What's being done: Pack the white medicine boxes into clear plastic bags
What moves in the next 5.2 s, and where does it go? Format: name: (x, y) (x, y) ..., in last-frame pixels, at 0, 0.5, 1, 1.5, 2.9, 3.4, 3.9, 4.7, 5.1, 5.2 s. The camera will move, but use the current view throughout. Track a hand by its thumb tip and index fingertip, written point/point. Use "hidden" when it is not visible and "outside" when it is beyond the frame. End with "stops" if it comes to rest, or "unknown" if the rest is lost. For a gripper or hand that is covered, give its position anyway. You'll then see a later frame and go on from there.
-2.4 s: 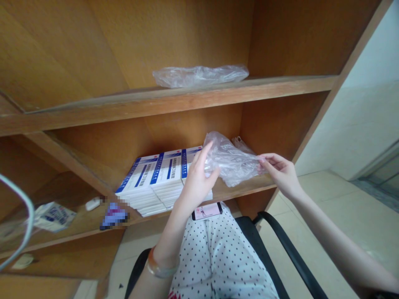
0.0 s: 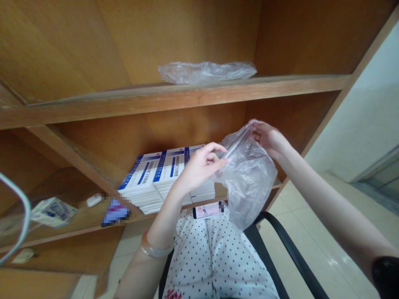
clear plastic bag: (247, 174) (236, 152) (222, 167) (229, 157) (232, 156) (238, 157) (241, 158) (245, 164) stops
left hand: (229, 161)/(229, 157) (224, 160)/(220, 169) (209, 155)/(206, 165) (212, 150)/(213, 141) (245, 174)/(235, 166) (247, 175)/(236, 166) (247, 177)/(236, 169) (189, 230)/(187, 218) (194, 233)/(188, 222) (195, 232)/(188, 219)
right hand: (255, 124)/(251, 124) (271, 119)/(267, 117) (241, 180)/(233, 188) (253, 161)/(253, 161) (241, 160)/(243, 150) (232, 156)/(230, 156) (229, 158)/(227, 154) (226, 221)/(222, 222) (205, 211)/(220, 203) (205, 212)/(220, 203)

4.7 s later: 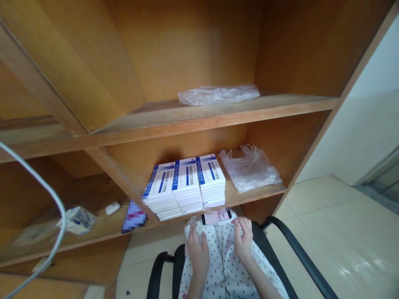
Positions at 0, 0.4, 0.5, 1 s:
left hand: (200, 234)/(197, 223) (204, 238)/(198, 227) (205, 237)/(198, 224) (209, 235)/(202, 220)
right hand: (236, 225)/(232, 225) (214, 216)/(227, 208) (214, 217)/(227, 208) (212, 220)/(229, 208)

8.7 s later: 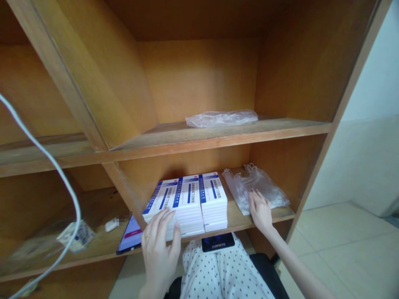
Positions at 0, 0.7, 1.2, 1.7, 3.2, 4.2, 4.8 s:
clear plastic bag: (256, 189) (240, 223) (218, 264) (217, 294) (273, 227) (257, 201) (256, 207)
left hand: (177, 227)/(177, 215) (222, 223)/(221, 199) (194, 217)/(196, 211) (197, 237)/(199, 234) (257, 223)/(249, 247) (244, 206)/(244, 201) (249, 232)/(254, 223)
right hand: (252, 198)/(248, 193) (233, 251)/(221, 241) (227, 255)/(222, 231) (232, 280)/(231, 267) (286, 211)/(293, 208) (277, 208)/(264, 193) (233, 179)/(232, 184)

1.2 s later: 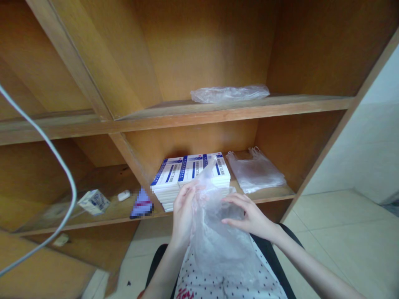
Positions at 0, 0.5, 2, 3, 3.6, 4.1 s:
clear plastic bag: (217, 228) (216, 250) (271, 201) (257, 181) (256, 185) (259, 184)
left hand: (197, 189)/(198, 184) (199, 206)/(201, 204) (256, 194)/(247, 214) (244, 184)/(244, 180) (247, 206)/(252, 199) (235, 207)/(236, 198)
right hand: (226, 222)/(222, 203) (229, 241)/(229, 232) (285, 188)/(293, 186) (276, 188)/(265, 175) (235, 157)/(234, 163) (219, 164)/(217, 169)

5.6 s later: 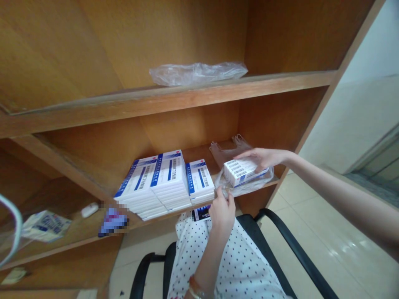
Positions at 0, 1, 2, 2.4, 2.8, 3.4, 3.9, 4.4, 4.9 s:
clear plastic bag: (246, 180) (250, 178) (251, 172) (249, 165) (251, 165) (251, 165) (243, 164) stops
left hand: (229, 194)/(223, 188) (235, 183)/(232, 170) (231, 179)/(226, 163) (230, 174)/(228, 155) (231, 168)/(235, 162) (229, 156)/(222, 144) (210, 153)/(210, 152) (207, 141)/(207, 135) (211, 128)/(212, 135)
right hand: (256, 174)/(233, 159) (255, 173)/(245, 154) (268, 164)/(263, 155) (267, 153)/(268, 153) (263, 154)/(260, 154) (267, 165)/(266, 161) (264, 148)/(269, 147) (274, 147)/(265, 150) (268, 127)/(265, 121)

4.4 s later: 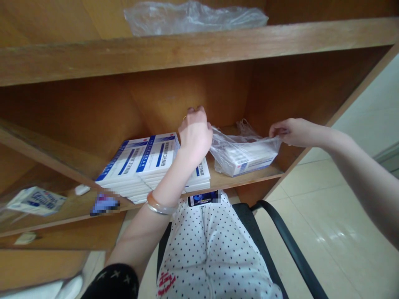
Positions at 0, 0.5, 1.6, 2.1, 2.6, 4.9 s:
clear plastic bag: (245, 154) (243, 152) (236, 152) (236, 152) (235, 152) (233, 154)
black smartphone: (204, 199) (204, 199) (204, 199) (208, 201) (210, 203) (196, 205)
left hand: (205, 124)/(205, 117) (210, 109)/(211, 117) (202, 111)/(202, 119) (204, 115)/(204, 122) (204, 114)/(205, 121) (198, 117)/(197, 122)
right hand: (284, 137)/(272, 139) (282, 111)/(279, 103) (230, 189)/(228, 187) unknown

